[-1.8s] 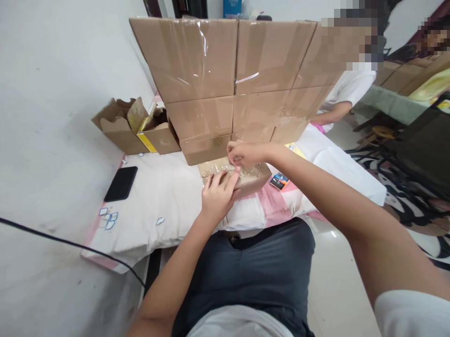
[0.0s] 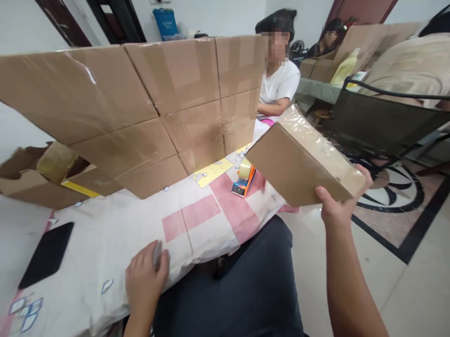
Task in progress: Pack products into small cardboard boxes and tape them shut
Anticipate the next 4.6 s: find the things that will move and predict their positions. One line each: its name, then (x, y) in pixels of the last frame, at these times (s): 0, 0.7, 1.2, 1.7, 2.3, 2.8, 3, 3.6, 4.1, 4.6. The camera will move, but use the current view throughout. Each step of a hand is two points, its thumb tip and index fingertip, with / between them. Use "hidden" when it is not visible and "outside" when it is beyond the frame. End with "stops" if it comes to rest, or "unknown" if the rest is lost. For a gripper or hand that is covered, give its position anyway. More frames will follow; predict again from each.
small brown cardboard box: (304, 161) (268, 125) stops
small brown cardboard box: (30, 180) (30, 180) (30, 180) (30, 180) (30, 180) (20, 174) (33, 174) (39, 172) (20, 174) outside
yellow product carton: (79, 188) (79, 188) (79, 188) (79, 188) (79, 188) (79, 188) (70, 173) (73, 172) (62, 173) outside
left hand: (165, 250)/(159, 241) (165, 250)/(163, 242) (163, 252)/(162, 243) (164, 253)/(162, 243) (157, 254)/(154, 243) (51, 185)/(12, 173) (73, 178)/(49, 174) (78, 170)/(65, 179) (52, 175)/(52, 185) outside
right hand: (311, 183)/(354, 162) (262, 135)/(284, 121) (266, 155)/(265, 153) (296, 232)/(290, 230) (127, 235)/(118, 236) (58, 206)/(50, 188) (68, 204)/(66, 188) (70, 201)/(73, 188) (56, 196)/(66, 184) (4, 285)/(3, 260)

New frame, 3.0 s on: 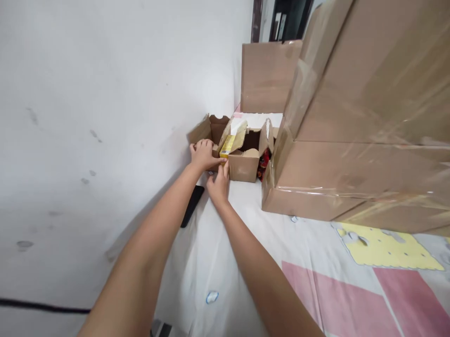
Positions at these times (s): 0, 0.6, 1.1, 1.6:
small brown cardboard box: (207, 140) (209, 140) (204, 138) (135, 248)
yellow product carton: (226, 152) (228, 152) (225, 151) (216, 273)
left hand: (225, 157)/(214, 145) (231, 152)/(216, 153) (218, 148)/(211, 155) (189, 290)/(174, 289)
right hand: (212, 177)/(217, 163) (214, 176)/(220, 166) (214, 169)/(223, 162) (208, 328)/(220, 289)

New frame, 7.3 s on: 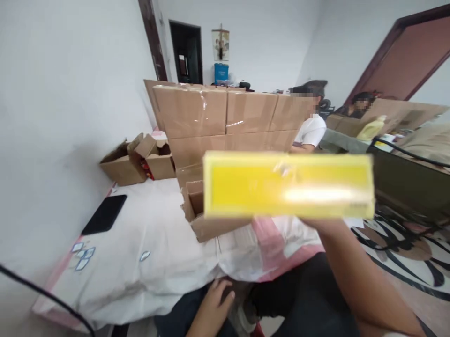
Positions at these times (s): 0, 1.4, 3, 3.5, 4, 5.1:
small brown cardboard box: (214, 217) (214, 217) (214, 217) (214, 217) (219, 207) (224, 205)
yellow product carton: (288, 185) (219, 202) (226, 212) (221, 204) stops
left hand: (233, 293)/(235, 288) (224, 303)/(229, 297) unknown
right hand: (269, 186)/(266, 160) (227, 204)/(224, 200) (234, 205)/(227, 202) (231, 197)/(226, 190) (254, 193)/(250, 187) (254, 194)/(249, 191)

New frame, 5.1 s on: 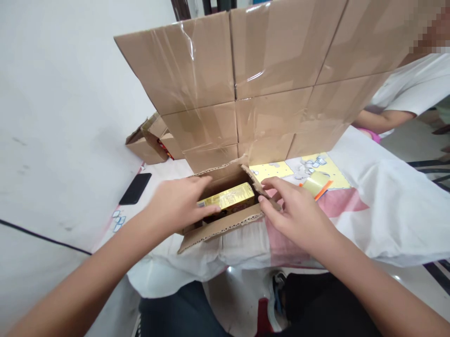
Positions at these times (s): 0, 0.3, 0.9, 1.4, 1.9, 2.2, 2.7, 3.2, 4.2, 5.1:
orange and blue tape dispenser: (316, 186) (316, 186) (316, 186) (316, 186) (306, 198) (307, 202) (317, 222) (332, 252) (336, 255) (345, 264)
small brown cardboard box: (221, 204) (214, 203) (222, 205) (227, 201) (228, 207) (228, 219) (225, 227) stops
left hand: (211, 205)/(204, 185) (160, 273)/(150, 205) (190, 210)/(179, 178) (226, 222)/(220, 197) (230, 227)/(224, 200) (228, 241)/(233, 228) (300, 275)/(301, 256) (318, 286)/(319, 258) (340, 312)/(336, 293) (317, 277)/(299, 254)
right hand: (264, 197)/(260, 190) (258, 198)/(253, 192) (253, 191)/(245, 170) (306, 183)/(302, 175) (308, 186)/(313, 184) (307, 191)/(306, 188) unknown

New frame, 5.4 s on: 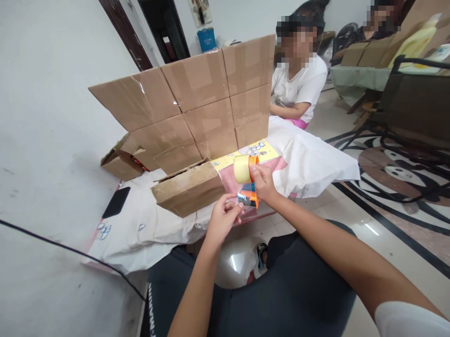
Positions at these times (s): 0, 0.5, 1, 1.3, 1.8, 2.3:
left hand: (244, 203)/(238, 198) (241, 207)/(230, 190) (241, 212)/(229, 195) (241, 212)/(229, 195) (247, 210)/(233, 199) (248, 210)/(246, 212)
right hand: (251, 165)/(258, 180) (257, 163)/(260, 178) (246, 170)/(255, 180) (249, 170)/(249, 178) (249, 169)/(253, 179) (250, 170)/(252, 181)

